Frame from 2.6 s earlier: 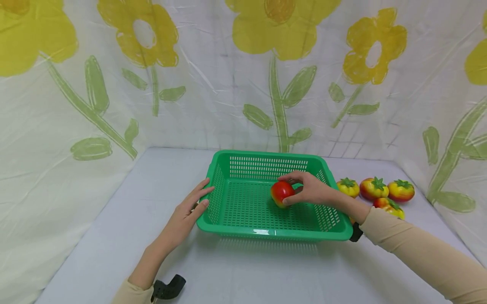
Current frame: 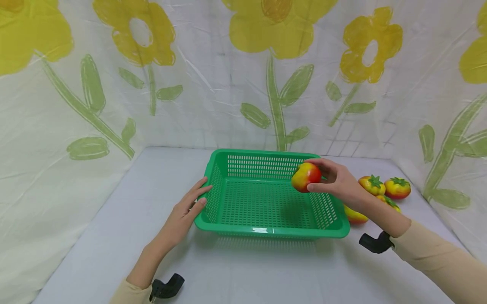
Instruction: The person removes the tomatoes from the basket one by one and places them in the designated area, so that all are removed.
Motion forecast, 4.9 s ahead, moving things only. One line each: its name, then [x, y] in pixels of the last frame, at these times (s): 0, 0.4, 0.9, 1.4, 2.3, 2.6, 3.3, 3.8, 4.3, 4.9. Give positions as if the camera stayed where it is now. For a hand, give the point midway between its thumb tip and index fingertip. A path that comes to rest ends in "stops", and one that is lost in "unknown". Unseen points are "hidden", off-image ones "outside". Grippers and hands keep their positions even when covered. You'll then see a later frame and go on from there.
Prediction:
red and yellow tomato: [307, 177] [311, 180] [314, 182] [319, 184] [341, 184] [356, 187] [387, 192] [398, 193] [412, 197] [426, 202]
right hand: [304, 174] [306, 176] [311, 179] [317, 181] [340, 183] [354, 185] [382, 190] [395, 191] [408, 193] [419, 198]

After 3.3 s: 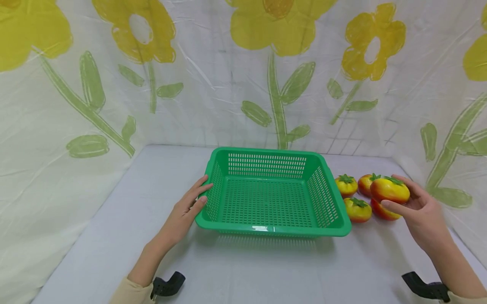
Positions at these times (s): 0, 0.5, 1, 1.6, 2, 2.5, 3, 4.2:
red and yellow tomato: [390, 191] [401, 192] [414, 196] [428, 201] [425, 204] [418, 209] [415, 210] [412, 207]
right hand: [384, 189] [397, 190] [410, 192] [420, 197] [420, 199] [416, 203] stops

